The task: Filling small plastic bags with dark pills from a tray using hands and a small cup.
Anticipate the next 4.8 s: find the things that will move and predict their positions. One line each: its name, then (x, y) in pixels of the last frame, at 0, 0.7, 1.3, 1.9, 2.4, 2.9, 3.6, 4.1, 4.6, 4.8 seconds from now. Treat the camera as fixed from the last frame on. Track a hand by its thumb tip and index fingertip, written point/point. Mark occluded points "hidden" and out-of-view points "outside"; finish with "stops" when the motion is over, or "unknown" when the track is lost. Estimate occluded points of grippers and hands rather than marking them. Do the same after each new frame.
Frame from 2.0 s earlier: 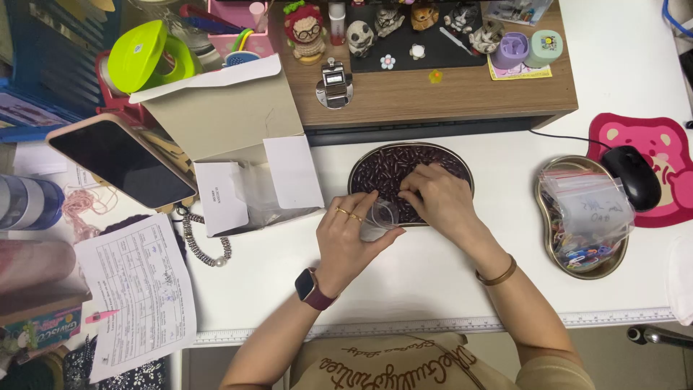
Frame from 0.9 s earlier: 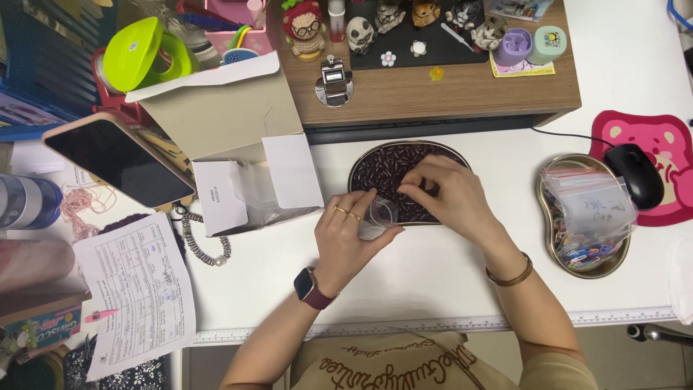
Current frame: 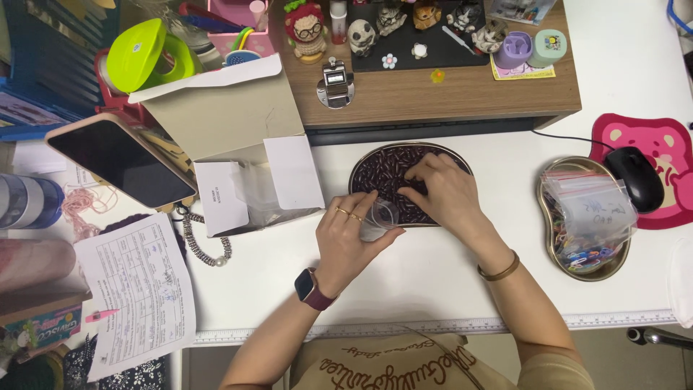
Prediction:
right hand: (408, 190)/(411, 180) (404, 199)/(403, 187) (413, 193)/(416, 188) (408, 188)/(412, 184) (417, 193)/(421, 184) (440, 204)/(443, 178) (406, 206)/(401, 199) (416, 191)/(418, 178) (399, 204)/(393, 196) (408, 191)/(408, 175)

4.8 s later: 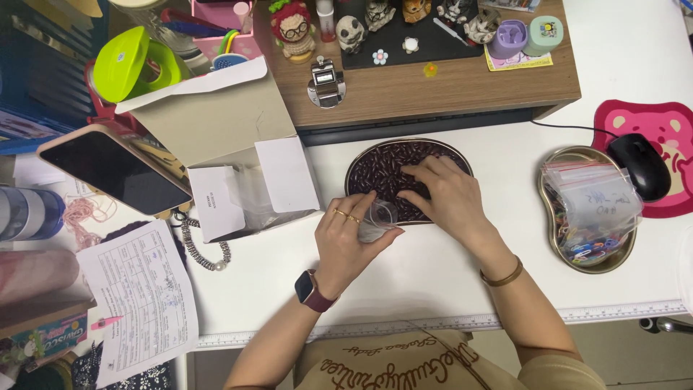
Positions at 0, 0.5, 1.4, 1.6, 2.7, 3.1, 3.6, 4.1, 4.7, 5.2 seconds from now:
right hand: (406, 190)/(406, 173) (406, 187)/(406, 184) (405, 189)/(407, 185) (403, 187)/(404, 186) (397, 200)/(398, 194) (388, 208)/(387, 202) (417, 195)/(421, 180) (403, 196)/(403, 189) (407, 194)/(405, 185) (396, 201)/(393, 196)

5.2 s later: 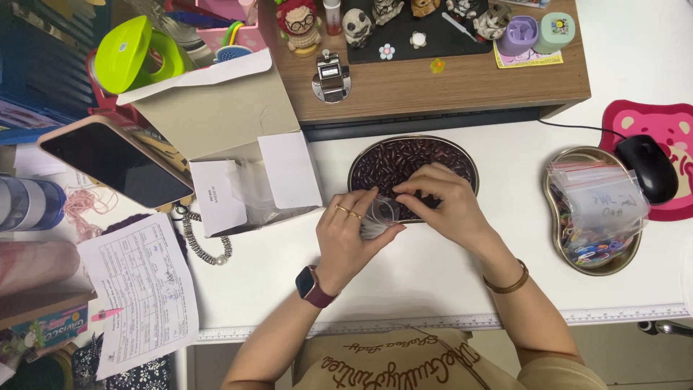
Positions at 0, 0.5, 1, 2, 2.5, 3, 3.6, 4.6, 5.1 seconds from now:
right hand: (400, 197)/(397, 192) (408, 187)/(407, 182) (410, 185)/(408, 179) (414, 193)/(414, 185) (400, 202)/(397, 193) (414, 190)/(415, 184) (410, 191)/(408, 184) (432, 195)/(433, 182) (433, 198)/(433, 191)

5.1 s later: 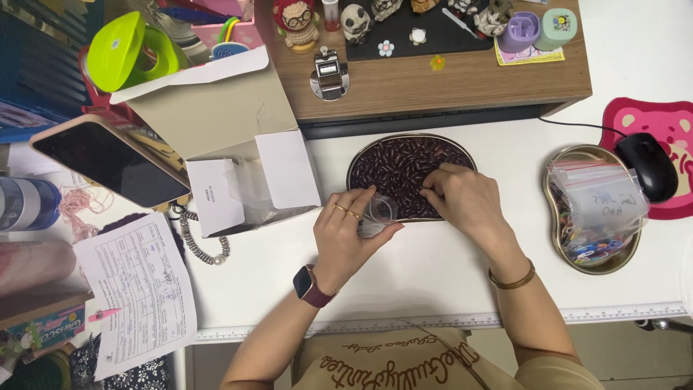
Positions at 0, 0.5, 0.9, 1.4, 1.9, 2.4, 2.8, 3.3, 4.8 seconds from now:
right hand: (432, 196)/(432, 189) (423, 183)/(421, 173) (419, 184)/(418, 181) (420, 188)/(418, 179) (406, 196)/(403, 191) (400, 202)/(398, 199) (406, 193)/(405, 187) (420, 203)/(419, 199) (403, 207)/(398, 196)

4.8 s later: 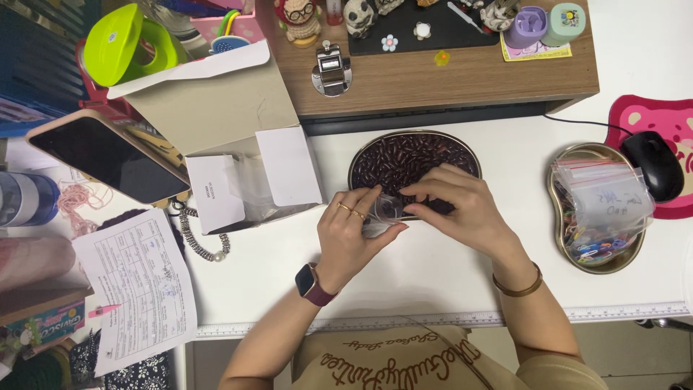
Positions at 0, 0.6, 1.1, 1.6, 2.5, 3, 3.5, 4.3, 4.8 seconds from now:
right hand: (407, 206)/(403, 194) (418, 187)/(420, 184) (427, 196)/(427, 186) (404, 208)/(399, 199) (405, 200)/(400, 193) (413, 195)/(413, 183) (412, 188)/(410, 185) (401, 199)/(397, 192) (409, 193)/(411, 188)

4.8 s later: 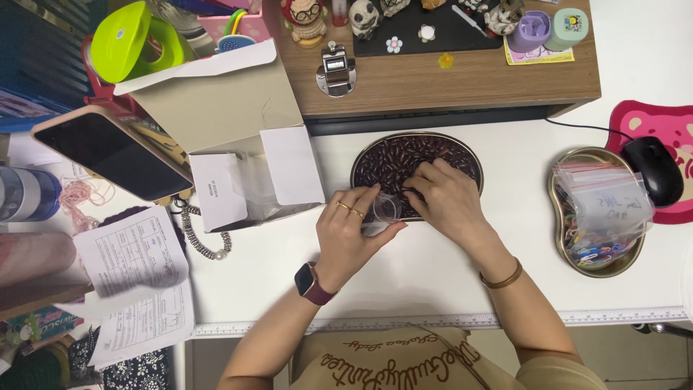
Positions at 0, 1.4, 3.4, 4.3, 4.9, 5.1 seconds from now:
small clear zip bag: (381, 213) (530, 117) stops
small clear zip bag: hidden hidden (204, 150) (373, 208) (381, 198) (385, 202)
left hand: (401, 222)/(378, 188) (264, 193)/(245, 183) (181, 169)/(185, 150) (399, 211)/(375, 165) (401, 208)/(385, 174) (402, 203)/(393, 175)
right hand: (411, 193)/(412, 188) (556, 103)/(549, 97) outside (383, 205)/(374, 201) (404, 196)/(389, 202) (408, 197)/(389, 194)

